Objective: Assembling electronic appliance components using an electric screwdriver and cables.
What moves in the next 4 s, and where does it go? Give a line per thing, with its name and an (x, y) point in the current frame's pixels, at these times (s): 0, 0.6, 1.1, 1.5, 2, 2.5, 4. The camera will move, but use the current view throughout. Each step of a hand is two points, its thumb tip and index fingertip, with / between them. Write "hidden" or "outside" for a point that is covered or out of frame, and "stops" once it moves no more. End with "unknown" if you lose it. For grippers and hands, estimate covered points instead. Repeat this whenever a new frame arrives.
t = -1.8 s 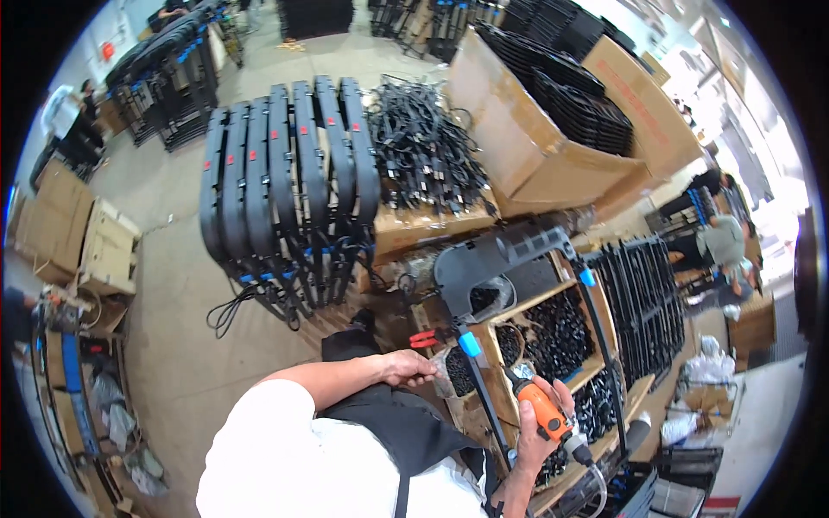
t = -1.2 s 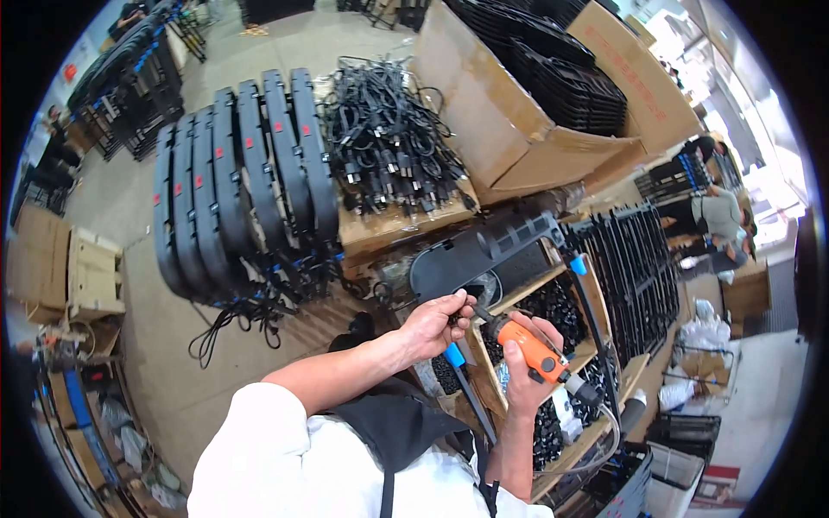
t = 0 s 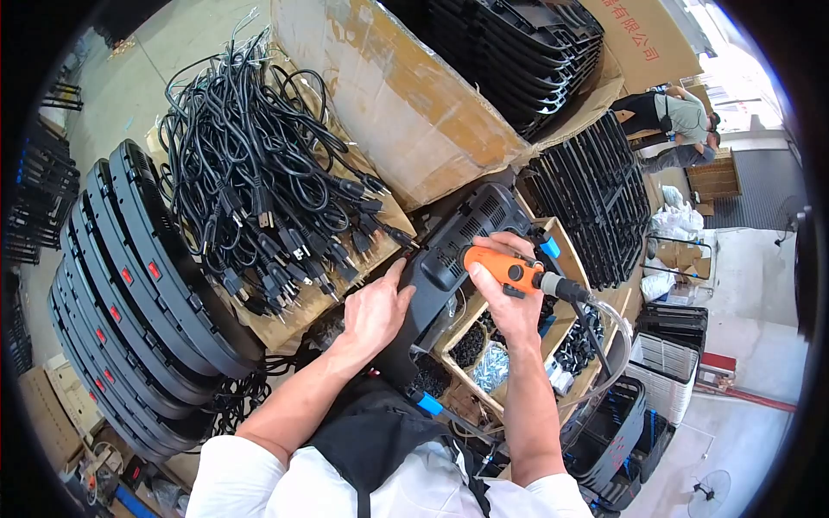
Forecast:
orange powered screwdriver: (505, 269) (507, 264) (481, 254) (482, 249) (522, 314) (520, 410) (469, 453)
left hand: (410, 287)/(403, 265) (409, 284)/(404, 262) (411, 283)/(405, 260) (413, 284)/(406, 262) (407, 310)/(419, 310) (433, 366)/(443, 368) (405, 390)/(414, 396)
right hand: (476, 269)/(498, 240) (473, 265)/(494, 236) (450, 260)/(463, 232) (452, 257)/(461, 233) (494, 315)/(520, 284) (500, 413)/(522, 388) (445, 453)/(465, 431)

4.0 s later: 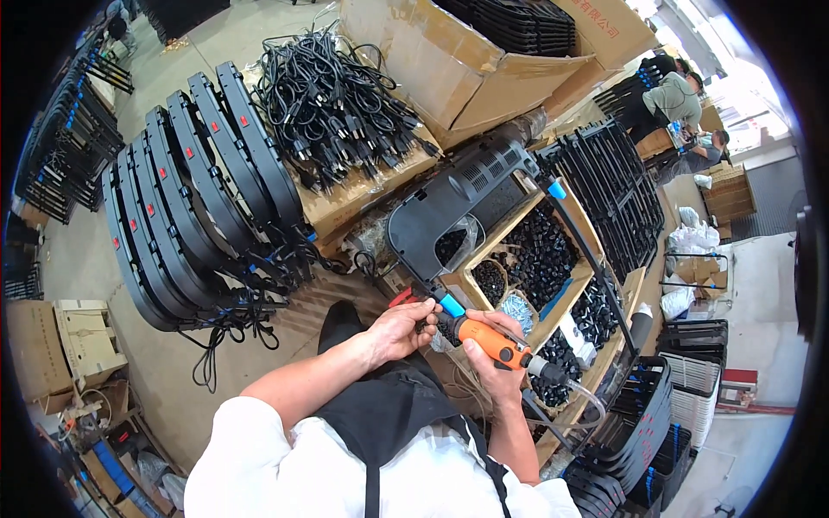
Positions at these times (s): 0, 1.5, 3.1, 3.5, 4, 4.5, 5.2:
orange powered screwdriver: (494, 344) (463, 293) (459, 276) (443, 262) (441, 260) (449, 255) (476, 233)
handful of small black screws: (421, 324) hidden (411, 284) (406, 282) (400, 279) (395, 276) (415, 251)
left hand: (428, 299)/(436, 307) (415, 297)/(425, 304) (409, 261)/(423, 267) (415, 280)/(427, 285) (406, 279)/(416, 290) (395, 252)/(402, 261) (411, 225)/(420, 234)
right hand: (467, 345)/(488, 315) (440, 294)/(448, 272) (432, 280)/(447, 248) (418, 267)/(428, 243) (416, 265)/(425, 242) (423, 259)/(439, 229) (448, 240)/(464, 207)

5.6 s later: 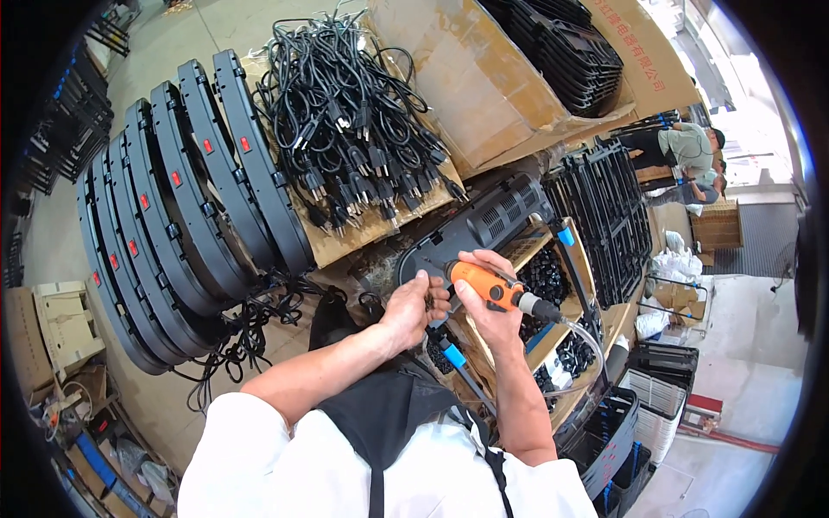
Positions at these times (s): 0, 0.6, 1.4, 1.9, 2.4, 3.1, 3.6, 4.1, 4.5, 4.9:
orange powered screwdriver: (488, 286) (461, 249) (460, 246) (550, 308) (607, 309) (602, 223) (589, 214) (587, 212) (602, 214) (602, 210)
handful of small black screws: (429, 299) hidden hidden (464, 285) (534, 289) hidden hidden hidden hidden (530, 218)
left hand: (421, 273)/(441, 284) (425, 286)/(437, 289) (419, 274)/(432, 280) (467, 256)/(476, 267) (541, 265)/(548, 275) (531, 265)/(537, 272) (529, 238)/(529, 243) (531, 231)/(532, 235) (528, 209)/(533, 218) (529, 198)/(536, 204)
right hand: (458, 287)/(477, 254) (438, 255)/(445, 230) (436, 254)/(444, 224) (524, 305)/(546, 275) (587, 304)/(605, 282) (589, 219)/(597, 207) (578, 214)/(581, 203) (574, 214)/(577, 205) (589, 212)/(592, 197) (591, 208)/(593, 192)

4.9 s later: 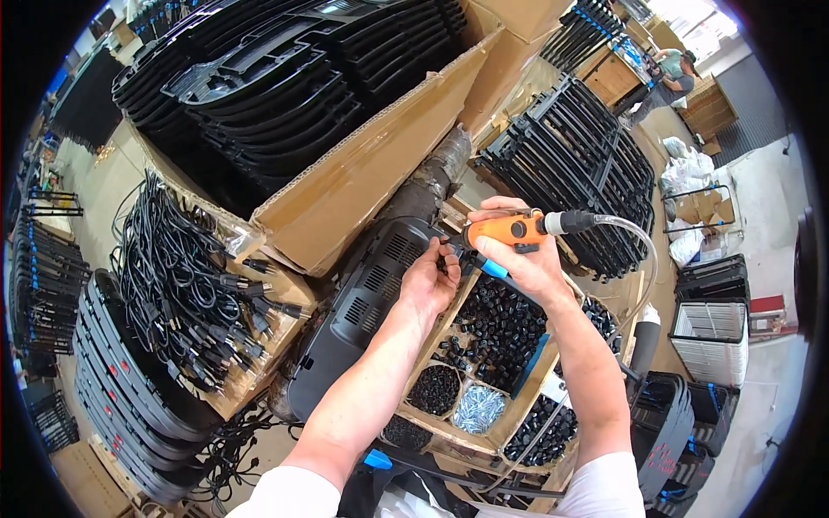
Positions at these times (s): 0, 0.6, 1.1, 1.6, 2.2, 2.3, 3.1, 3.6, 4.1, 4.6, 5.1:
orange powered screwdriver: (508, 231) (484, 203) (465, 201) (461, 201) (464, 250) (465, 254) (425, 213) (399, 211) (406, 201) (417, 195) (553, 483)
handful of small black screws: (442, 263) hidden hidden hidden (414, 283) (415, 280) hidden hidden hidden hidden hidden
left hand: (431, 238)/(443, 241) (444, 262)/(460, 263) (438, 284)/(450, 285) (419, 282)/(430, 282) (402, 257)/(417, 262) (399, 252)/(413, 259) (405, 264)/(425, 265) (410, 326)/(427, 329) (391, 371)/(404, 373) (363, 392)/(376, 388) (430, 434)/(430, 440)
right hand: (482, 242)/(487, 206) (460, 215)/(468, 184) (443, 219)/(448, 201) (441, 220)/(445, 193) (446, 262)/(451, 215) (445, 266)/(450, 221) (401, 229)/(410, 189) (387, 226)/(390, 209) (390, 220)/(395, 206) (393, 204)/(405, 188) (529, 463)/(558, 431)

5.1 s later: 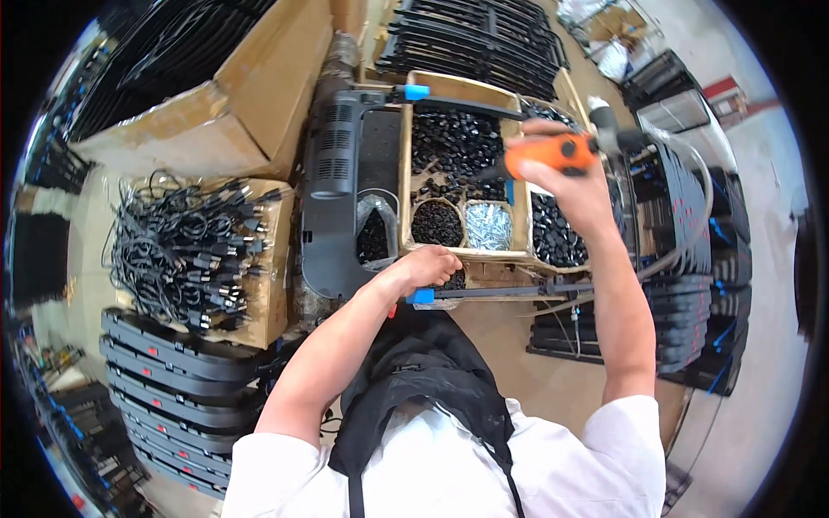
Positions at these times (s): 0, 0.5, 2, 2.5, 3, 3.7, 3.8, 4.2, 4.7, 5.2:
orange powered screwdriver: (553, 154) (631, 248) (486, 165) stops
left hand: (453, 261)/(458, 270) (469, 272)/(461, 277) (432, 229)/(436, 225) (439, 226)/(446, 219) (445, 232)/(447, 229) (403, 235)/(415, 237) (396, 237)/(410, 239) (350, 269)/(368, 269) (340, 284)/(346, 274) (341, 238)/(348, 230)
right hand: (525, 164)/(527, 130) (607, 249)/(616, 224) (481, 226)/(479, 222) (490, 211)/(487, 213) (469, 215)/(463, 210) (432, 225)/(421, 217) (418, 239)/(409, 225) (351, 250)/(342, 234) (315, 236)/(306, 225) (357, 216)/(350, 218)

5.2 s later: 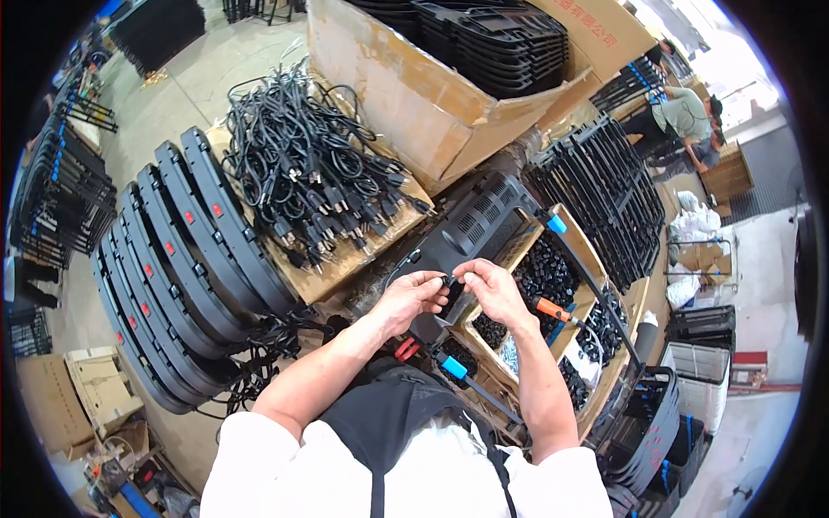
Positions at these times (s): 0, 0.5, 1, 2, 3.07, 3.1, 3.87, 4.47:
orange powered screwdriver: (553, 310) (553, 310) (553, 310) (553, 310) (553, 310) (553, 310) (535, 295) (544, 273)
left hand: (439, 280)/(444, 278) (454, 268)/(461, 276) (445, 280)/(457, 291) (474, 317)/(477, 324) (486, 301)/(493, 311) (487, 301)/(496, 312) (503, 307)/(511, 316) (494, 303)/(503, 309)
right hand: (467, 277)/(459, 273) (467, 278)/(469, 267) (481, 195)/(483, 185) (487, 339)/(492, 321) (500, 325)/(495, 320) (500, 324)/(495, 319) (543, 294)/(527, 297) (537, 270)/(541, 270)

